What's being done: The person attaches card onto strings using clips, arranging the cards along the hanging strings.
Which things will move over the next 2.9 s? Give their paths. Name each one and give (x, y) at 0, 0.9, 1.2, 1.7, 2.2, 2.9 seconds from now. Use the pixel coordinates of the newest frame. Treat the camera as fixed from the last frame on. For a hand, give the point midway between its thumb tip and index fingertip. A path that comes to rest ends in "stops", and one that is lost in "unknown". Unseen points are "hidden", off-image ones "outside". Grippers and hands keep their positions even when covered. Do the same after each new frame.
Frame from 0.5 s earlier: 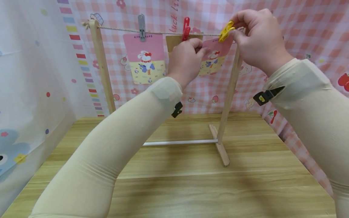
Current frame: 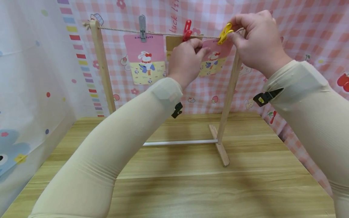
right hand: (224, 35) (225, 32) (224, 31) (225, 28) (224, 27) (223, 26)

